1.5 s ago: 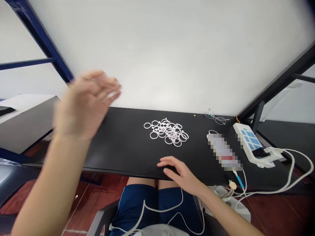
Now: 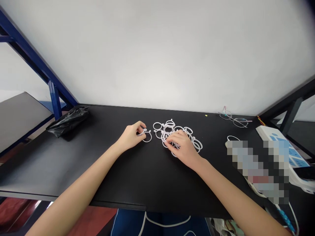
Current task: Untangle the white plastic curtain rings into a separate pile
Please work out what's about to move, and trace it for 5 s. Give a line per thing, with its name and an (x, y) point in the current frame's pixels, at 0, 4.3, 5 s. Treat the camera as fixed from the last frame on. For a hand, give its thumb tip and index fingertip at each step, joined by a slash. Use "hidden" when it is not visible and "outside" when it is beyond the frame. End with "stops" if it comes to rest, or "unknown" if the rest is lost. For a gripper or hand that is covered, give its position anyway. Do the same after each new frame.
small bunch of white plastic curtain rings: (146, 136) (153, 135) (160, 139)
left hand: (145, 134)/(145, 129) (154, 130)/(154, 121) (161, 153)/(166, 133)

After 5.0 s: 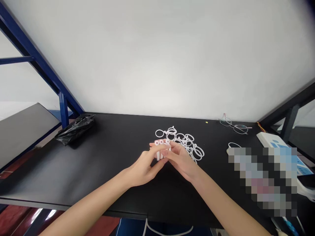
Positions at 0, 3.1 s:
small bunch of white plastic curtain rings: (162, 148) (156, 144)
left hand: (164, 161)/(167, 142) (164, 154)/(172, 156)
right hand: (161, 149)/(155, 144) (187, 153)/(186, 146)

